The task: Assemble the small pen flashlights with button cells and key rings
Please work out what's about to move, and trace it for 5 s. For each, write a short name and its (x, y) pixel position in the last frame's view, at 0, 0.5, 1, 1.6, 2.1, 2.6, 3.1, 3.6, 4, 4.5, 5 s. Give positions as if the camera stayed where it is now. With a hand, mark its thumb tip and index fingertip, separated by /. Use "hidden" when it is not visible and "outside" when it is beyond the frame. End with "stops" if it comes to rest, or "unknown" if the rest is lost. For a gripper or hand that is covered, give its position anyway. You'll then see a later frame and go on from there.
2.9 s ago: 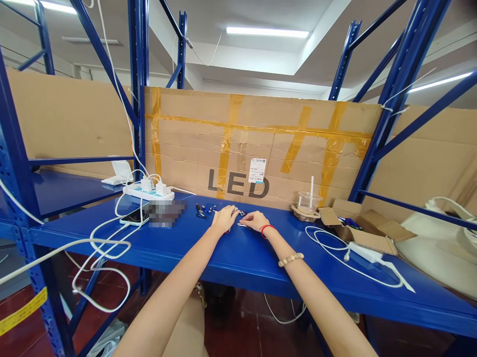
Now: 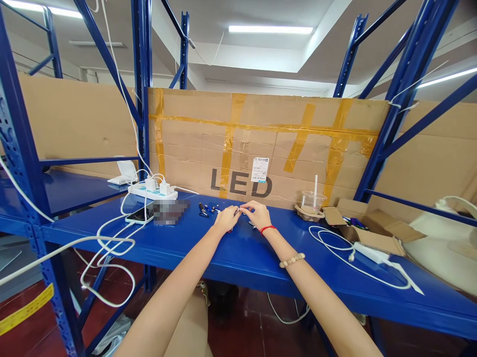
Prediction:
left hand: (241, 210)/(240, 213) (241, 212)/(241, 214) (234, 210)/(240, 214) (232, 211)/(237, 213) (234, 212)/(239, 215) (235, 213)/(239, 215) (237, 209)/(238, 203) (237, 209)/(239, 206) (238, 211)/(241, 208) (240, 211)/(242, 206) (242, 211)/(246, 203)
right hand: (241, 208)/(240, 208) (240, 210)/(240, 212) (245, 209)/(241, 210) (242, 220)/(243, 213) (241, 220)/(243, 214) (244, 219)/(242, 219) (241, 221)/(240, 221) (244, 214)/(243, 214) (246, 206)/(245, 206) stops

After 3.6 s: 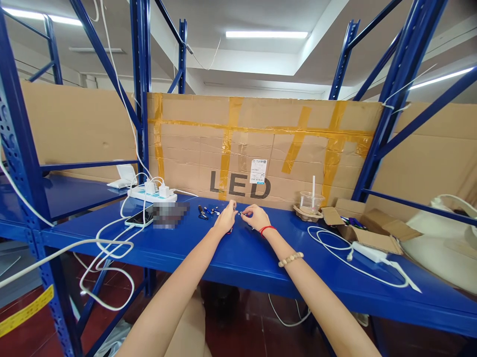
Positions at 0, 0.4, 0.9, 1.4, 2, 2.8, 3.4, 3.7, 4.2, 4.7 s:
left hand: (236, 211)/(238, 208) (237, 213)/(240, 209) (239, 213)/(241, 208) (240, 213)/(245, 205) (237, 210)/(242, 205) (238, 208)/(241, 203) (243, 211)/(243, 211) (244, 212)/(244, 215) (244, 211)/(244, 214) (241, 212)/(240, 213)

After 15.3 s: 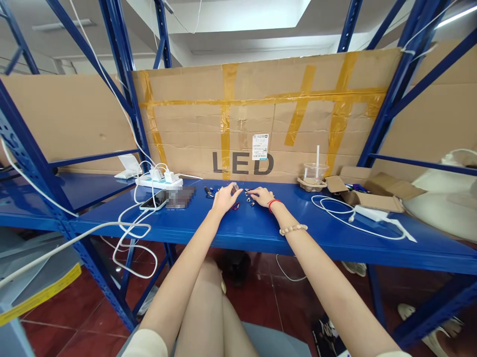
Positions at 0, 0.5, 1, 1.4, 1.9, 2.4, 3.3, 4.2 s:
left hand: (242, 190)/(239, 190) (240, 188)/(236, 197) (239, 191)/(237, 200) stops
right hand: (252, 195)/(247, 193) (248, 198)/(246, 197) (247, 198)/(245, 196) (246, 198)/(244, 197) (246, 200)/(245, 200) (247, 199)/(246, 200) (244, 193)/(244, 193) (240, 190)/(237, 193)

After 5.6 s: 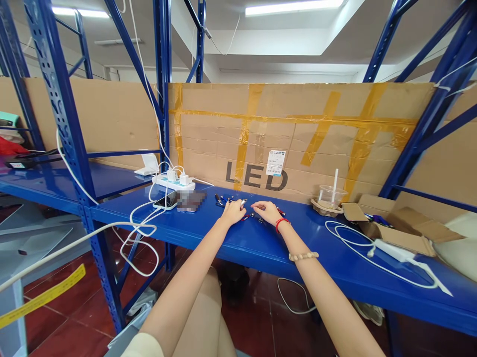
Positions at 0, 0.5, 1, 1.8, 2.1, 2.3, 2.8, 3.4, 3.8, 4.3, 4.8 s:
left hand: (243, 208)/(243, 209) (244, 211)/(246, 210) (249, 211)/(248, 210) (249, 209)/(248, 208) (249, 208)/(248, 207) (249, 207)/(248, 208) (252, 204)/(249, 209) (251, 204)/(252, 205) (248, 201)/(246, 207) stops
right hand: (255, 208)/(250, 208) (254, 212)/(249, 208) (251, 213)/(248, 210) (249, 213)/(247, 210) (249, 213)/(247, 209) (250, 211)/(248, 209) (254, 200)/(253, 198) (250, 203)/(249, 201) (251, 202)/(248, 201) (248, 218)/(246, 214) (249, 217)/(247, 215)

